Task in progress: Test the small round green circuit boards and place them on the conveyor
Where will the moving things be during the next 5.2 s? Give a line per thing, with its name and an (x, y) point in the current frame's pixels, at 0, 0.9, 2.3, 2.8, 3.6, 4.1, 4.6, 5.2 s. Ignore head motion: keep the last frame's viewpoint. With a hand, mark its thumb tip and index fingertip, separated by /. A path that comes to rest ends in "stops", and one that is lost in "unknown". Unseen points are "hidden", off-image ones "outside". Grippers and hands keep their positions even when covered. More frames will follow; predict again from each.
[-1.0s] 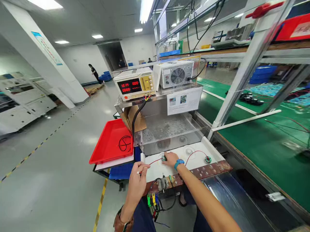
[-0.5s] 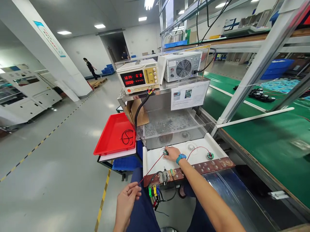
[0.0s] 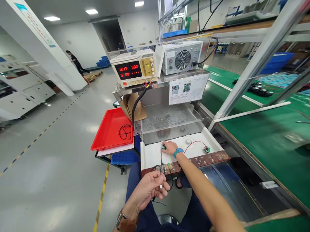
small motor with round green circuit board and wires: (163, 147) (165, 146) (200, 133) outside outside outside hidden hidden
small motor with round green circuit board and wires: hidden hidden outside outside outside (162, 145) stops
left hand: (165, 174)/(165, 180) (170, 158)/(168, 159) (171, 144)/(166, 141) unknown
right hand: (162, 150)/(163, 145) (162, 150)/(163, 144) (192, 132)/(195, 132) (309, 144)/outside outside (161, 147)/(164, 145) (158, 148)/(164, 146) (163, 149)/(163, 145)

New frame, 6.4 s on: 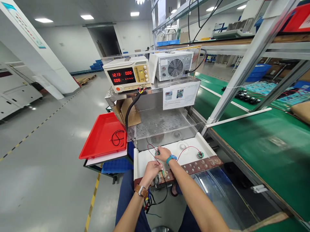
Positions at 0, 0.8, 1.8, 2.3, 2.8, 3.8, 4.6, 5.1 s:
small motor with round green circuit board and wires: (158, 153) (157, 153) (264, 148) (308, 149) (308, 149) hidden hidden hidden
left hand: (165, 164)/(162, 167) (165, 165)/(161, 167) (204, 145)/(195, 137) unknown
right hand: (156, 156)/(158, 151) (156, 156)/(157, 151) (255, 145)/(258, 148) outside outside (154, 154)/(157, 151) stops

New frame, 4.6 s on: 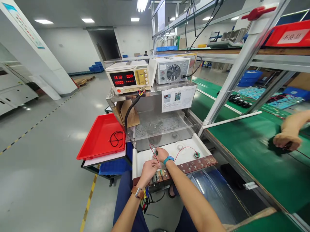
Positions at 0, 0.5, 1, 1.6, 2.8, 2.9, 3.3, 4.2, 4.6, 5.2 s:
small motor with round green circuit board and wires: (156, 153) (156, 153) (156, 153) (155, 153) (273, 145) (274, 148) stops
small motor with round green circuit board and wires: hidden hidden hidden hidden hidden hidden outside (202, 162) (155, 150) (153, 153)
right hand: (154, 156)/(156, 152) (154, 156)/(156, 152) (154, 156)/(156, 152) (154, 157)/(155, 152) (277, 153)/(292, 150) (299, 177)/outside outside (199, 165)/(194, 156) (153, 153)/(157, 150) (150, 154)/(157, 152)

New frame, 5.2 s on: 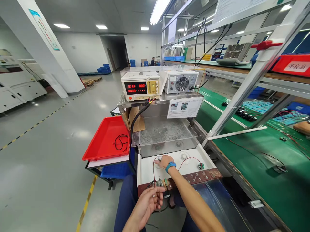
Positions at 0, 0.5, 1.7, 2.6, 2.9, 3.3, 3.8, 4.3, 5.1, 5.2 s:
small motor with round green circuit board and wires: (159, 160) (161, 161) (161, 161) (161, 162) (176, 153) (276, 168) (280, 167) stops
small motor with round green circuit board and wires: (201, 166) (201, 166) (201, 166) (201, 166) (201, 166) (201, 166) (201, 166) (200, 161) (178, 187) (177, 188)
left hand: (159, 187)/(164, 190) (166, 170)/(164, 172) (170, 172)/(166, 176) (169, 170)/(164, 175) (165, 165)/(162, 166) (168, 166)/(164, 166) (167, 167)/(164, 168) (167, 169)/(164, 169) (175, 187)/(176, 179) (176, 189)/(175, 181)
right hand: (155, 161)/(161, 160) (160, 164)/(160, 160) (160, 164)/(160, 159) (159, 164)/(159, 160) (173, 154)/(175, 151) (269, 167)/(273, 170) (230, 156)/(234, 154) (201, 165)/(201, 162) (178, 196)/(179, 181) (180, 199)/(181, 183)

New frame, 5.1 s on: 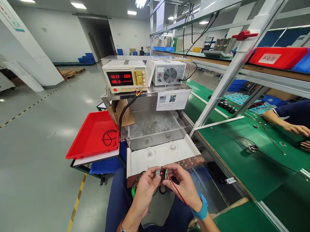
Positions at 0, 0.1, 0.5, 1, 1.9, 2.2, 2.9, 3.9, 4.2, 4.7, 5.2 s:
small motor with round green circuit board and wires: (163, 174) (163, 175) (163, 177) (162, 177) (164, 185) (163, 188) (163, 190) (168, 193) (167, 191) (163, 193) (161, 195)
left hand: (160, 174)/(162, 168) (161, 177)/(161, 170) (162, 181)/(161, 172) (159, 178)/(160, 173) (156, 182)/(159, 187) (160, 182)/(160, 185) (162, 186)/(161, 188) (164, 199)/(168, 193) (164, 201)/(168, 194) (158, 186)/(162, 186) (153, 189)/(160, 182)
right hand: (163, 182)/(164, 168) (164, 184)/(165, 171) (165, 186)/(166, 172) (164, 184)/(163, 172) (170, 185)/(162, 175) (165, 188)/(160, 179) (166, 184)/(160, 176) unknown

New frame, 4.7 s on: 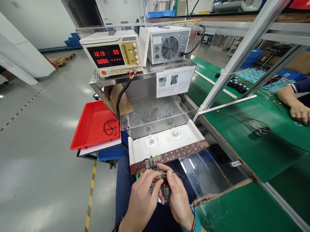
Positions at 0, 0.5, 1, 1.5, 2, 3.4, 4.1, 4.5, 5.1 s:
small motor with round green circuit board and wires: (165, 184) (162, 185) (161, 187) (159, 188) stops
left hand: (159, 178)/(163, 177) (154, 181)/(161, 174) (152, 183)/(158, 174) (152, 182)/(156, 174) (150, 184)/(155, 180) stops
right hand: (169, 170)/(157, 165) (161, 181)/(156, 163) (161, 201)/(160, 159) (161, 203)/(159, 160) (158, 201)/(157, 159) (152, 199)/(152, 164) (152, 198)/(151, 166) (154, 199)/(152, 165) (156, 199)/(152, 167)

